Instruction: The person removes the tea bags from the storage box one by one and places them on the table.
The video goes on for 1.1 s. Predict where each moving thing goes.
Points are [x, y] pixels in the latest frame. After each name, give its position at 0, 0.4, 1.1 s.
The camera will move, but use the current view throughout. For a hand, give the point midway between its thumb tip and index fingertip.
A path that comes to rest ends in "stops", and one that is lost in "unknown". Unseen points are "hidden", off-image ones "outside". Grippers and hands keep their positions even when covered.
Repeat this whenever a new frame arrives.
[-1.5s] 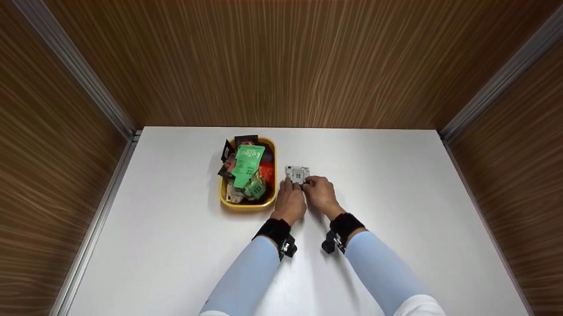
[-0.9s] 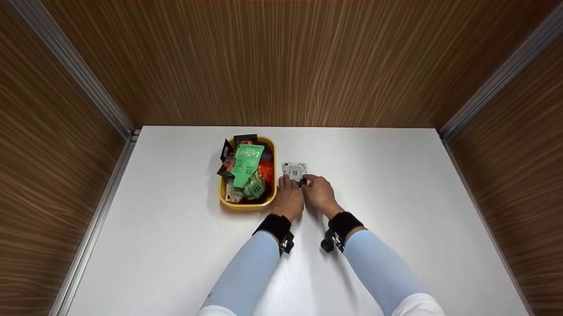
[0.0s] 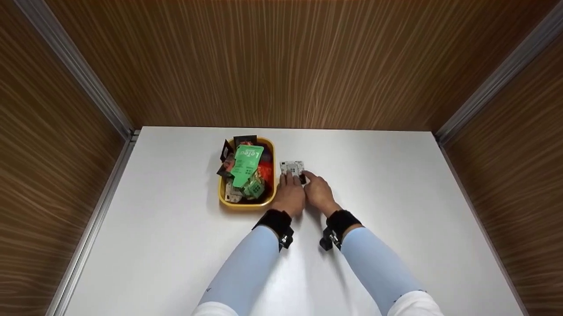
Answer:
left hand: [302, 183] [290, 173] [255, 182]

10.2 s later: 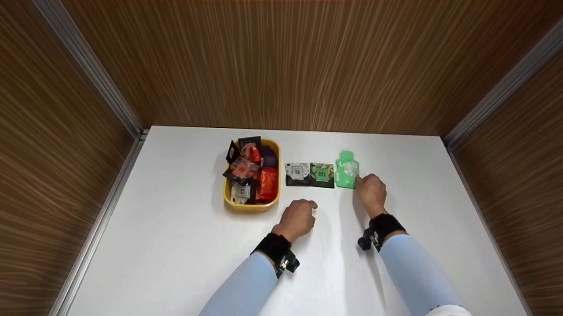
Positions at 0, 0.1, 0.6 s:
left hand: [317, 210] [317, 206] [281, 172]
right hand: [363, 179] [358, 177] [314, 180]

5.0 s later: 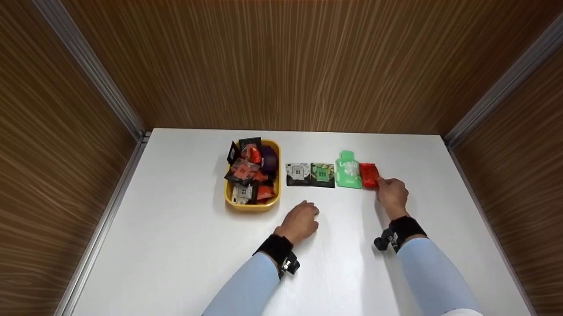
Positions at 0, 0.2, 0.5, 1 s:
left hand: [319, 219] [319, 216] [314, 202] [261, 180]
right hand: [385, 179] [385, 175] [364, 171] [316, 179]

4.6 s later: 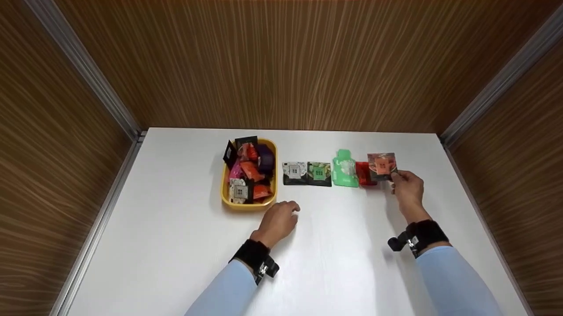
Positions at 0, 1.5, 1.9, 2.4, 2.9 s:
left hand: [303, 211] [300, 218] [301, 211] [264, 178] [252, 180]
right hand: [397, 171] [406, 180] [396, 171] [350, 171] [328, 185]

